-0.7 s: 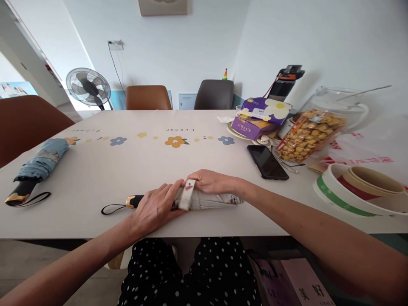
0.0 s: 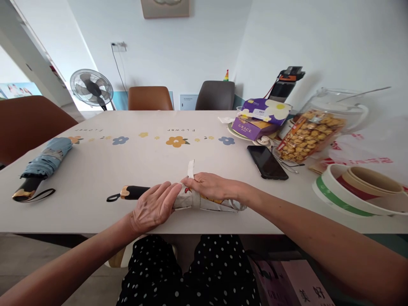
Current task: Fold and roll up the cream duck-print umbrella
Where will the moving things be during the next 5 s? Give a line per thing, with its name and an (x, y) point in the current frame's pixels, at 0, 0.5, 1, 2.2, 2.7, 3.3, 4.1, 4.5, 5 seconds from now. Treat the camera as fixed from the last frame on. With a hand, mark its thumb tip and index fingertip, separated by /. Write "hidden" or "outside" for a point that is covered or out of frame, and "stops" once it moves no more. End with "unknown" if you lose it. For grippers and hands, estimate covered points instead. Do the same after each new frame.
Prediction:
cream duck-print folding umbrella: (186, 196) (181, 186) (185, 191) (190, 195) stops
left hand: (175, 200)/(182, 187) (182, 192)/(181, 165) (181, 199)/(178, 192) (182, 202)/(187, 194) (183, 202)/(185, 192) (184, 201)/(181, 197) (176, 199)/(182, 200) (180, 200)/(187, 194) (180, 188)/(182, 185)
right hand: (181, 179)/(195, 194) (184, 186)/(183, 177) (189, 181)/(184, 182) (183, 182)/(203, 181) (199, 199)/(197, 195) (204, 194)/(199, 199) (201, 193)/(195, 196) (200, 190)/(194, 190) (203, 192)/(195, 190)

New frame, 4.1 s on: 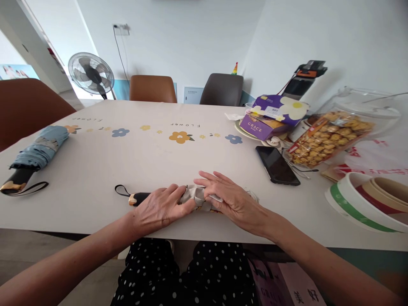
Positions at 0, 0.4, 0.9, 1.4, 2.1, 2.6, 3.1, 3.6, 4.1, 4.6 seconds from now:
cream duck-print folding umbrella: (194, 198) (195, 198) (194, 199) (195, 201) (193, 199) (192, 198) (191, 202) (191, 206) (192, 209) (185, 176)
left hand: (180, 201)/(186, 203) (184, 203)/(192, 197) (186, 192)/(187, 188) (198, 192)/(192, 198) (189, 211)/(185, 191) (176, 200)/(181, 195) (170, 199)/(191, 195) (172, 205)/(186, 202) (168, 206)/(188, 207) (184, 191)/(187, 156)
right hand: (209, 198)/(202, 201) (208, 195)/(201, 195) (211, 196)/(201, 194) (210, 195)/(202, 193) (211, 198)/(204, 196) (210, 204)/(203, 204) (204, 202)/(205, 210) (199, 208)/(213, 205) (200, 222)/(195, 209) (201, 178)/(191, 172)

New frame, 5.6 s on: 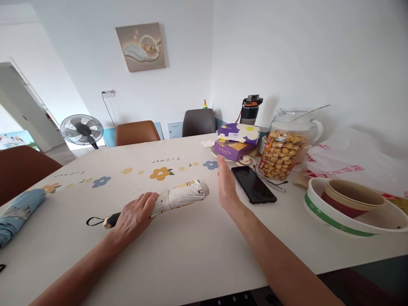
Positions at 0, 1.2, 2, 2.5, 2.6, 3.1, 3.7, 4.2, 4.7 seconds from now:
cream duck-print folding umbrella: (164, 201) (163, 200) (168, 225) (156, 203) (159, 207) (160, 206) (158, 206) (156, 208) (149, 194)
left hand: (152, 207)/(157, 197) (145, 204)/(158, 195) (164, 213)/(183, 221) (166, 208)/(162, 204) (165, 212)/(161, 206) (166, 211)/(163, 205) (166, 211)/(163, 207) (165, 206)/(165, 210) (154, 195)/(157, 200)
right hand: (217, 161)/(214, 155) (198, 169)/(191, 177) (199, 178)/(196, 176) (180, 183)/(174, 191) (172, 193)/(166, 198) (171, 202)/(165, 201) (168, 200)/(169, 208) (171, 200)/(172, 206) (175, 198)/(177, 205)

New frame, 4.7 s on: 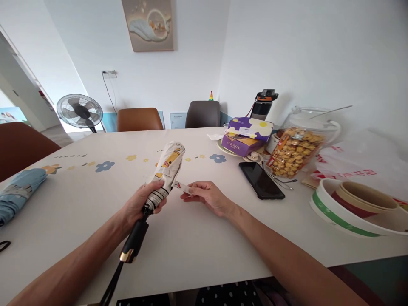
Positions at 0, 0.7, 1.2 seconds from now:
cream duck-print folding umbrella: (161, 183) (163, 186) (182, 166)
left hand: (166, 183)/(168, 189) (172, 194)/(165, 178) (168, 187)/(174, 195)
right hand: (189, 189)/(189, 195) (164, 165)/(163, 169) (189, 144)/(189, 147)

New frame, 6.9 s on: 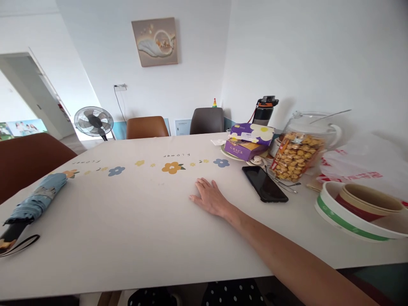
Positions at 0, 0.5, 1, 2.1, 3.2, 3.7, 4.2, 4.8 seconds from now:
cream duck-print folding umbrella: hidden hidden hidden (168, 177) (164, 175) (162, 178) (161, 178) (159, 178)
right hand: (191, 195)/(193, 190) (191, 195)/(193, 185) (192, 194)/(194, 184) (203, 177)/(203, 179) (180, 147)/(185, 152) (147, 150)/(145, 139) (179, 179)/(174, 175) (171, 181)/(165, 182)

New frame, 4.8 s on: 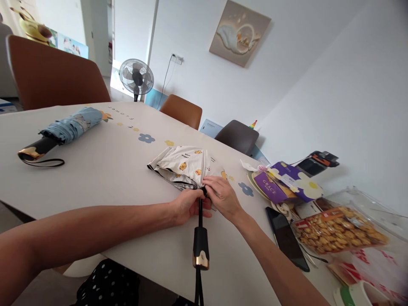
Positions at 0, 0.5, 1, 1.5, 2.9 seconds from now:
left hand: (205, 196)/(210, 196) (205, 197)/(209, 195) (204, 198)/(208, 195) (204, 198)/(208, 194) (202, 186)/(204, 196)
right hand: (209, 185)/(201, 182) (207, 188)/(199, 183) (207, 189)/(197, 189) (203, 179)/(196, 178) (237, 184)/(233, 191)

